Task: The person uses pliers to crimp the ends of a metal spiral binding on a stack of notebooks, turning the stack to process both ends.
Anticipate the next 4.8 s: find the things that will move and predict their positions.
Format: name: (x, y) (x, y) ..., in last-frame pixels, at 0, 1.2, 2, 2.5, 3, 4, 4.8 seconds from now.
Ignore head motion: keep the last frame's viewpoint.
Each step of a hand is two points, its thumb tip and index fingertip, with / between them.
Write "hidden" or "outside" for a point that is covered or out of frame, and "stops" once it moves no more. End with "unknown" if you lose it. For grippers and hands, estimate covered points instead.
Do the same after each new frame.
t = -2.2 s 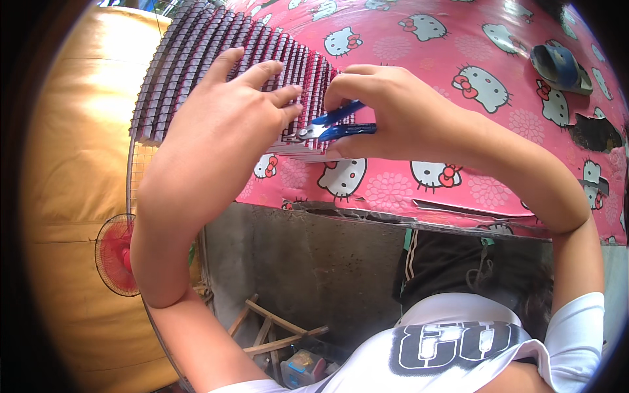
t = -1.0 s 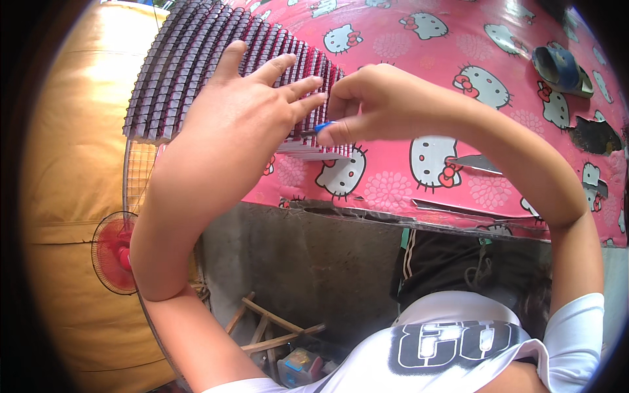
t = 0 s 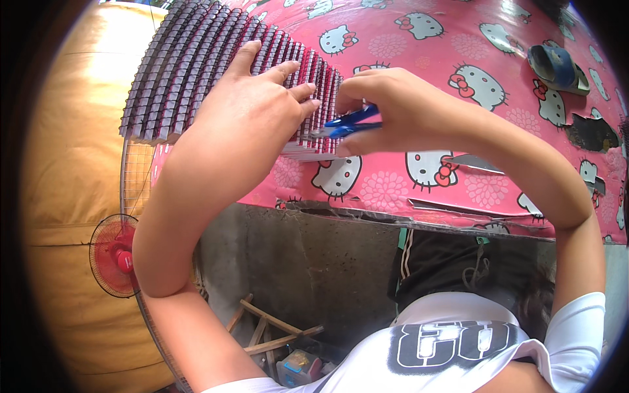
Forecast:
blue-handled pliers: (341, 125) (345, 137) (362, 130) (371, 146) (349, 144) (368, 141) (376, 136)
left hand: (272, 119)/(308, 98) (290, 120)/(325, 101) (289, 119)/(323, 101) (295, 120)/(336, 101) (294, 120)/(335, 100) (306, 130)/(336, 115) (311, 138)/(337, 125)
right hand: (345, 144)/(344, 113) (349, 151)/(360, 131) (365, 147)/(371, 119) (349, 143)/(366, 134) (356, 155)/(366, 135) (371, 155)/(375, 125) (381, 150)/(371, 118)

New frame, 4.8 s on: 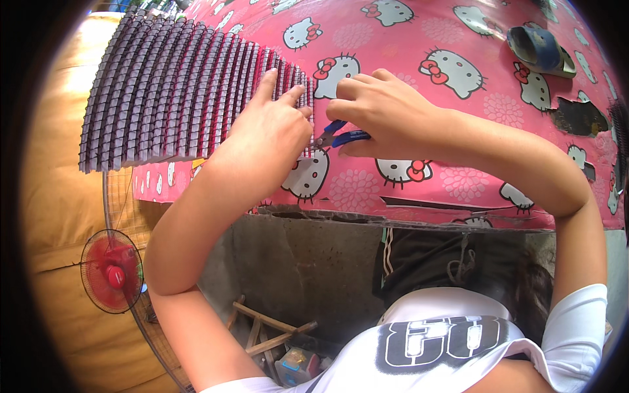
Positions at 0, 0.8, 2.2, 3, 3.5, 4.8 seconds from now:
stack of pink spiral notebooks: (197, 96) (196, 99) (196, 95) (210, 96) (224, 91) (263, 37)
blue-handled pliers: (338, 136) (334, 143) (356, 143) (501, 109) (507, 109) (507, 109)
left hand: (275, 142)/(302, 126) (274, 143)/(302, 129) (280, 148)/(304, 133) (263, 166)/(251, 139) (317, 167)/(292, 130) (227, 91)/(259, 78)
right hand: (348, 148)/(335, 116) (346, 162)/(337, 127) (328, 143)/(354, 139) (485, 158)/(486, 94) (442, 210)/(418, 145) (320, 2)/(300, 30)

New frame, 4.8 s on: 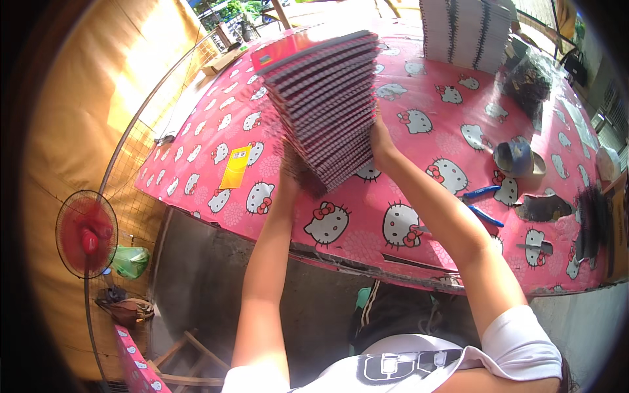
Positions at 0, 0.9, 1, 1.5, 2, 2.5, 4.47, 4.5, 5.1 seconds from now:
stack of pink spiral notebooks: (324, 108) (336, 106) (327, 105) (322, 104) (324, 111) (325, 112) (370, 102) stops
blue-handled pliers: (479, 203) (479, 203) (479, 203) (479, 203) (479, 203) (479, 203) (370, 75) (369, 76) (378, 85)
left hand: (282, 138)/(305, 138) (265, 94)/(301, 84) (262, 101)/(291, 86) (220, 82)/(253, 44) (282, 124)/(305, 117) (294, 135)/(316, 134) (317, 86)/(304, 86) (318, 86)/(304, 86) (301, 92)/(287, 100)
right hand: (376, 99)/(350, 114) (385, 100)/(374, 61) (372, 101)/(364, 51) (367, 81)/(353, 22) (370, 124)/(379, 93) (381, 131)/(358, 126) (355, 98)/(362, 62) (354, 99)/(361, 63) (357, 110)/(402, 96)

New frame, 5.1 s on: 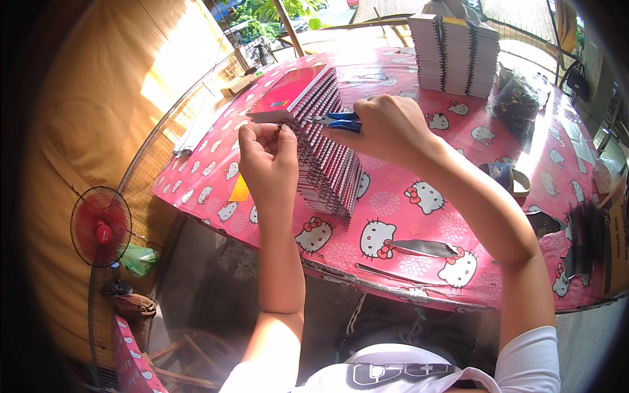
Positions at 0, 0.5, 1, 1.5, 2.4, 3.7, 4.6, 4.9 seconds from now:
blue-handled pliers: (337, 121) (330, 120) (333, 128) (336, 135) (340, 139) (346, 152) (348, 165) (344, 163)
bunch of black spiral wire offcuts: hidden hidden (286, 137) (285, 143) (284, 151) (288, 156) (291, 170) (295, 173)
left hand: (286, 126)/(276, 132) (295, 127)/(285, 134) (297, 128)/(282, 135) (299, 133)/(279, 134) (302, 139)/(286, 136) (304, 148)/(286, 142) (310, 162)/(294, 155) (316, 162)/(300, 156)
right hand: (329, 140)/(370, 127) (323, 135)/(361, 116) (325, 141)/(363, 128) (329, 151)/(365, 133) (339, 152)/(365, 125) (341, 163)/(375, 153) (346, 174)/(378, 165) (341, 171)/(371, 157)

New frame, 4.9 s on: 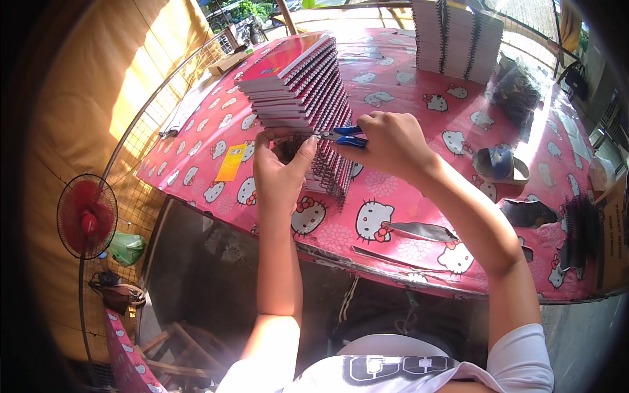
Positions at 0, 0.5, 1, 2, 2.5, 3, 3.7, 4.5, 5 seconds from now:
blue-handled pliers: (345, 137) (346, 143) (346, 151) (352, 158) (351, 162) (360, 166) (348, 176) (356, 169) (362, 175)
bunch of black spiral wire offcuts: (288, 149) (291, 153) (294, 158) (299, 168) (288, 171) (296, 175) (301, 180) (309, 185) (306, 189)
left hand: (311, 137)/(293, 131) (314, 144)/(295, 138) (313, 150)/(291, 142) (319, 165)/(295, 150) (308, 163)/(288, 154) (318, 168)/(293, 160) (320, 176)/(296, 166) (326, 179)/(302, 169) (325, 182)/(303, 174)
right hand: (337, 148)/(369, 134) (342, 156)/(369, 139) (343, 168)/(372, 156) (351, 175)/(373, 152) (346, 178)/(374, 166) (356, 174)/(380, 165) (349, 194)/(373, 180) (350, 180)/(375, 157) (358, 186)/(381, 172)

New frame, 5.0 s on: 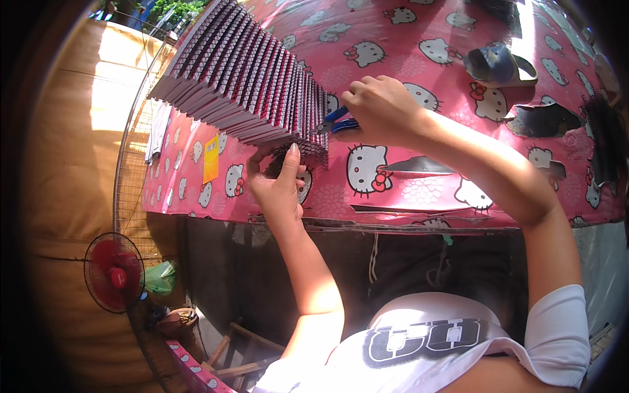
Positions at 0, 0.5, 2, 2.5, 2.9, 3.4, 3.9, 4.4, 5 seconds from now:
blue-handled pliers: (337, 121) (331, 128) (354, 132) (354, 131) (353, 134) (348, 135) (356, 134) (375, 134) (433, 102)
bunch of black spiral wire offcuts: (279, 160) (284, 159) (294, 165) (297, 164) (300, 165) (315, 162) (314, 163) (329, 160) (440, 7)
left hand: (295, 145)/(272, 145) (297, 143)/(275, 144) (309, 150)/(290, 150) (318, 152)/(294, 151) (320, 157)/(298, 151) (327, 156)/(310, 152) (324, 154)/(311, 151) (335, 158)/(322, 151) outside
right hand: (337, 135)/(359, 110) (331, 143)/(360, 123) (353, 147)/(375, 125) (354, 142)/(371, 117) (356, 147)/(372, 121) (352, 149)/(369, 126) (360, 146)/(379, 122) (375, 153)/(402, 129) (430, 70)/(409, 106)

